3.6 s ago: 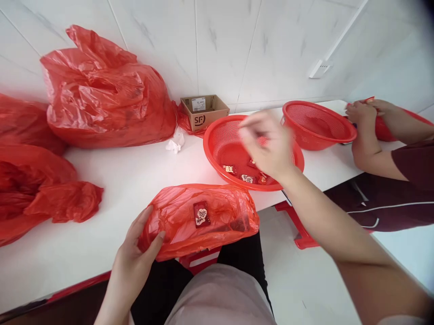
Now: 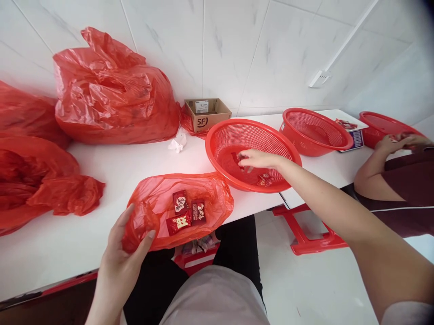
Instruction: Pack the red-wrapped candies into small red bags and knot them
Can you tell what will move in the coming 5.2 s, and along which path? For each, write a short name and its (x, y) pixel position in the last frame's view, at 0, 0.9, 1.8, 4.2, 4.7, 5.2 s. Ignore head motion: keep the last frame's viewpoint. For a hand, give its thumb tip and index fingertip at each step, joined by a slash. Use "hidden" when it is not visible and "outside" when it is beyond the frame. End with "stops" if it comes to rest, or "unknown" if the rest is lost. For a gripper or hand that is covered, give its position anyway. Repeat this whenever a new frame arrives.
small red plastic bag: (180, 209) hidden hidden (129, 204) (120, 236) (108, 243)
red candy with gold print: (239, 159) (189, 208) (189, 208) hidden hidden hidden
small red and white candy: (264, 180) (263, 178) (194, 190) hidden hidden hidden
right hand: (238, 166)/(237, 166) (260, 183)/(256, 173) (185, 201)/(182, 190) (218, 101)/(216, 91) (105, 138)/(88, 132) (41, 153)/(11, 141)

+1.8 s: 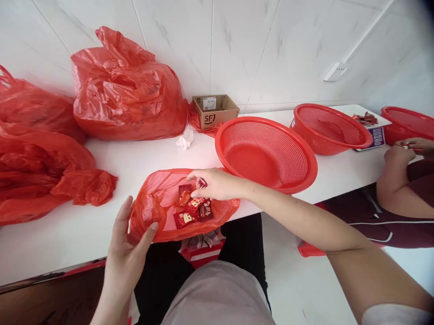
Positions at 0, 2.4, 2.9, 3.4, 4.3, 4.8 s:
small red plastic bag: hidden (141, 195) (133, 224) (123, 229) (133, 206) (164, 201)
right hand: (193, 195)/(189, 185) (228, 94)/(227, 84) (120, 130)/(105, 124) (64, 142)/(40, 130) (139, 147)/(145, 147) (160, 156)/(147, 152)

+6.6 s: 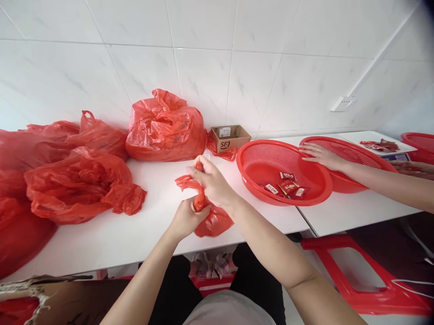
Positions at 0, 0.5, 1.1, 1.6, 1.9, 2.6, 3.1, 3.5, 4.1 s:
small red plastic bag: (212, 218) (209, 219) (211, 212) (195, 212) (189, 220) (194, 211) (201, 200) (196, 233) (193, 225)
left hand: (208, 206)/(210, 205) (203, 219)/(209, 211) (210, 203)/(208, 197) (189, 184)/(189, 191) (193, 193)/(189, 202) (190, 183)/(196, 194) (193, 197)/(191, 196) (189, 196)/(182, 194) (188, 203)/(190, 201)
right hand: (184, 168)/(200, 174) (206, 155)/(218, 164) (202, 157)/(214, 166) (196, 171)/(204, 177) (188, 179)/(196, 184) (214, 171)/(222, 168) (208, 197)/(207, 191) (192, 210)/(195, 206) (193, 210)/(196, 209)

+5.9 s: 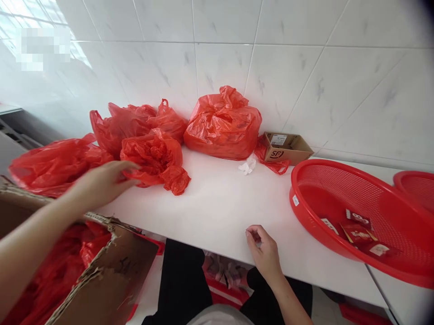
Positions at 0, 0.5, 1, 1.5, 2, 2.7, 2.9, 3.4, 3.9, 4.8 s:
small red plastic bag: (176, 180) (218, 169) (226, 214) (246, 216) (205, 212) (221, 214) (226, 228) (240, 219) (243, 225) (244, 229)
right hand: (248, 233)/(247, 236) (256, 221)/(251, 221) (293, 215)/(289, 220) (283, 213)/(269, 209) (276, 236)/(270, 242) (236, 241)/(229, 235) (234, 233)/(232, 231) (319, 222)/(318, 214) (311, 206)/(319, 210) (262, 229)/(249, 230)

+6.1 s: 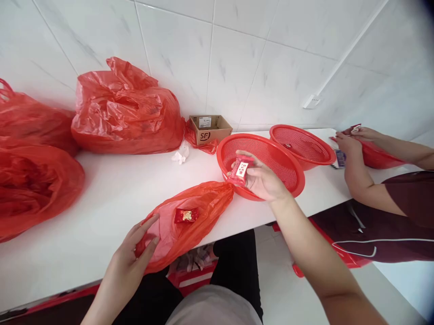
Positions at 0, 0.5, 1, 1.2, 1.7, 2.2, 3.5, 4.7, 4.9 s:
red candy with long white label: (240, 171) (205, 199) (187, 215) stops
large red and gold candy packet: (266, 181) (266, 181) (266, 181) (266, 181) (258, 180) (251, 180) (187, 215) (184, 225) (184, 225)
red candy with white label: (275, 186) (275, 186) (275, 186) (275, 186) (275, 186) (275, 186) (275, 186) (231, 174) (215, 187)
left hand: (157, 236)/(157, 215) (156, 234)/(157, 215) (156, 233)/(154, 212) (153, 236)/(148, 209) (153, 243)/(150, 211) (155, 242)/(152, 212) (157, 238)/(149, 212) (153, 241)/(144, 217) (153, 241)/(144, 218)
right hand: (245, 169)/(238, 153) (204, 204)/(203, 199) (217, 208)/(205, 204) (222, 213)/(213, 204) (263, 195)/(261, 187) (251, 191)/(245, 185) (204, 223)/(205, 223) (237, 172)/(239, 162) (224, 186)/(224, 167)

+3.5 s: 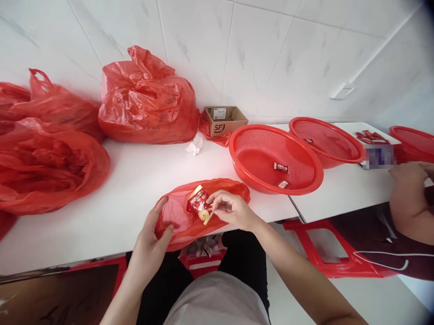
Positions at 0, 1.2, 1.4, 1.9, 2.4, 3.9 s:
large red and gold candy packet: (200, 203) (197, 213) stops
red candy with white label: (283, 184) (246, 166) (230, 177) (216, 196) stops
narrow dark red candy: (281, 167) (281, 167) (281, 167) (281, 167) (278, 169) (210, 201)
right hand: (217, 212)/(218, 212) (254, 164)/(256, 154) (239, 178)/(240, 158) (229, 191)/(218, 182) (278, 182)/(272, 171) (247, 184)/(237, 176)

